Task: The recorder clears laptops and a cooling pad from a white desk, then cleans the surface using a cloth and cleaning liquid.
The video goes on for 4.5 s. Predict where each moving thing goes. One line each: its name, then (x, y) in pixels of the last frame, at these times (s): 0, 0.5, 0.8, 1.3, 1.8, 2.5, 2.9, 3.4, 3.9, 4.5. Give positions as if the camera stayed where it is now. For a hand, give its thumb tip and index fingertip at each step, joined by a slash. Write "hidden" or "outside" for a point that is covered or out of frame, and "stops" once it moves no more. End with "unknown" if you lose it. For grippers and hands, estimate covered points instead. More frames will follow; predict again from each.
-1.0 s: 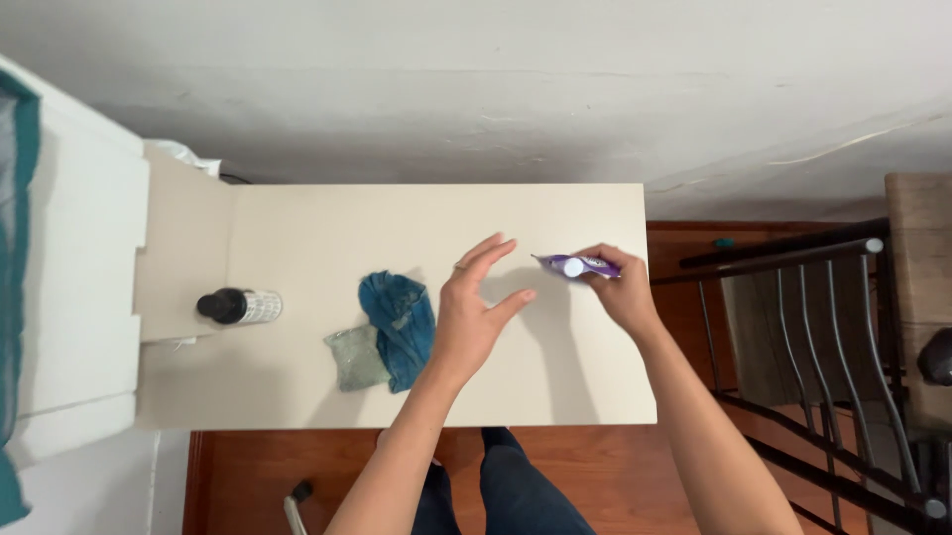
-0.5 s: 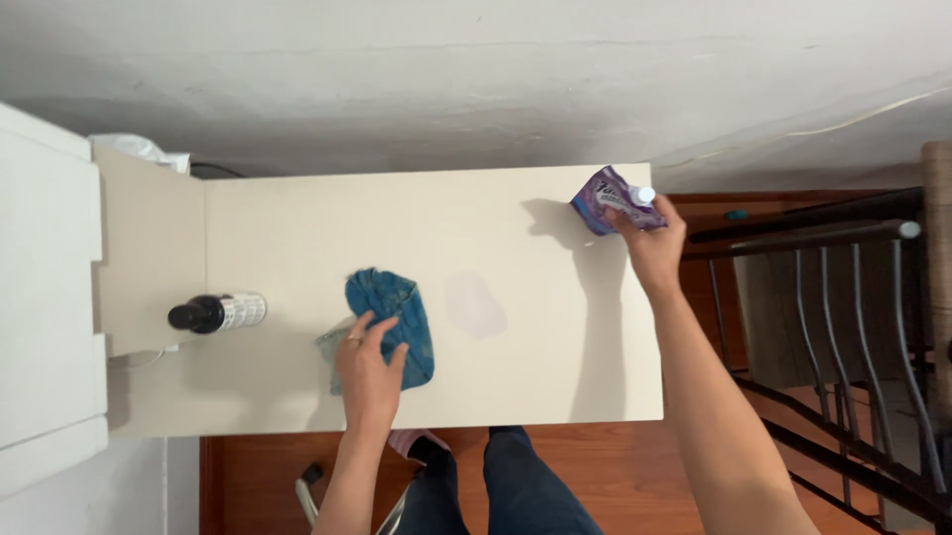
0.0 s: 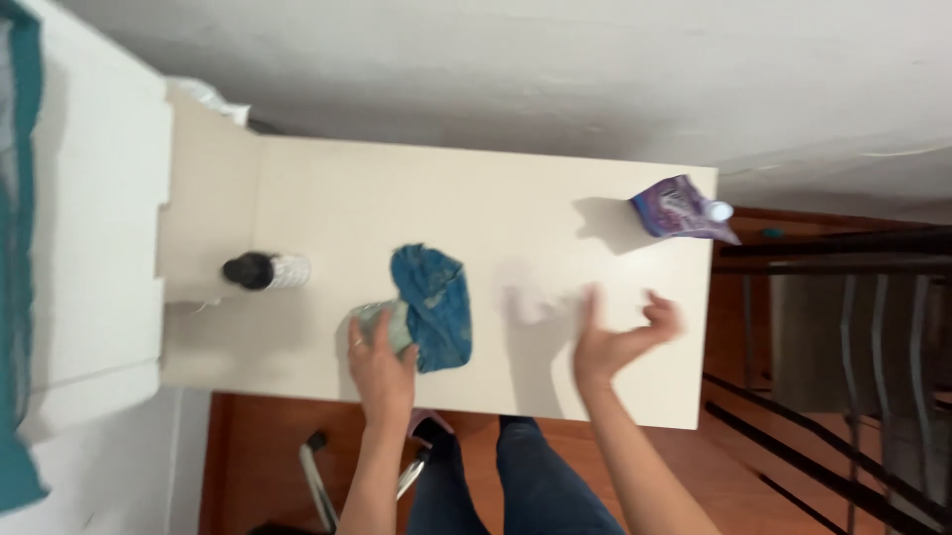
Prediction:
purple cleaning liquid pouch: (678, 211) (678, 211) (678, 211) (678, 211) (678, 211) (678, 211) (678, 211) (678, 211) (662, 198) (587, 270)
blue cloth: (434, 305) (425, 283) (501, 360) (513, 297) (393, 242) (399, 275) (573, 303) (487, 375) (575, 268) (681, 283)
gray-green sponge: (381, 327) (343, 314) (327, 328) (333, 322) (303, 331) (320, 315) (362, 310) (375, 353) stops
left hand: (415, 347)/(385, 310) (368, 336)/(346, 307) (353, 352)/(328, 325) (370, 344)/(333, 314) (337, 345)/(303, 322) (348, 327)/(310, 302) (374, 323)/(349, 293) (650, 263)/(646, 168) (594, 198)/(606, 181) (546, 277)/(555, 263)
right hand: (574, 296)/(642, 295) (416, 291)/(414, 257) (537, 359)/(534, 341) (510, 315)/(536, 275) (378, 258)/(377, 226) (372, 307)/(376, 244) (552, 294)/(565, 262) (426, 383)/(433, 350) (542, 254)/(554, 217) (659, 255)/(682, 229)

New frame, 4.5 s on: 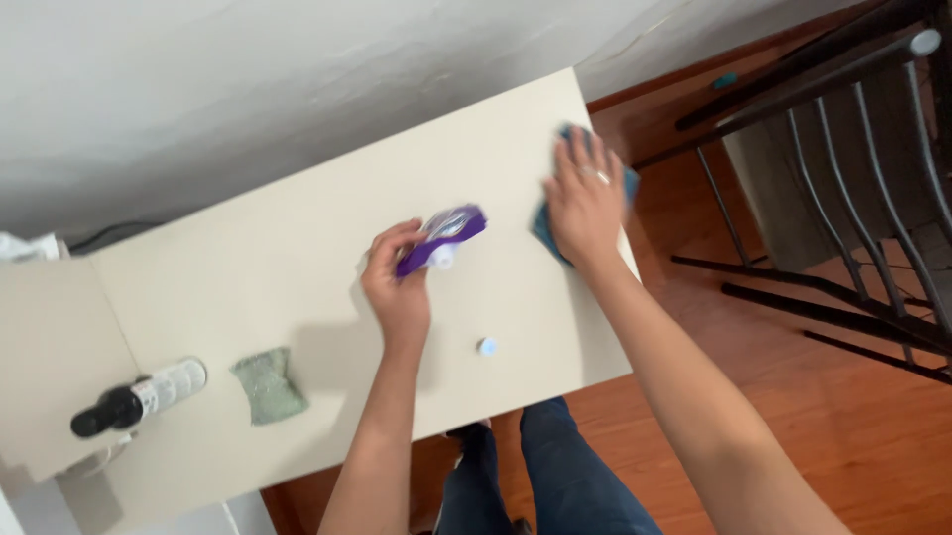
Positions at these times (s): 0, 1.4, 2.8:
purple cleaning liquid pouch: (443, 238) (424, 294) (526, 184)
blue cloth: (580, 201) (493, 374) (493, 374)
small white pouch cap: (486, 348) (488, 285) (551, 179)
left hand: (427, 255)/(425, 238) (470, 303)/(433, 268) (524, 211)/(514, 174)
right hand: (549, 178)/(563, 141) (479, 306)/(477, 280) (561, 280)/(571, 265)

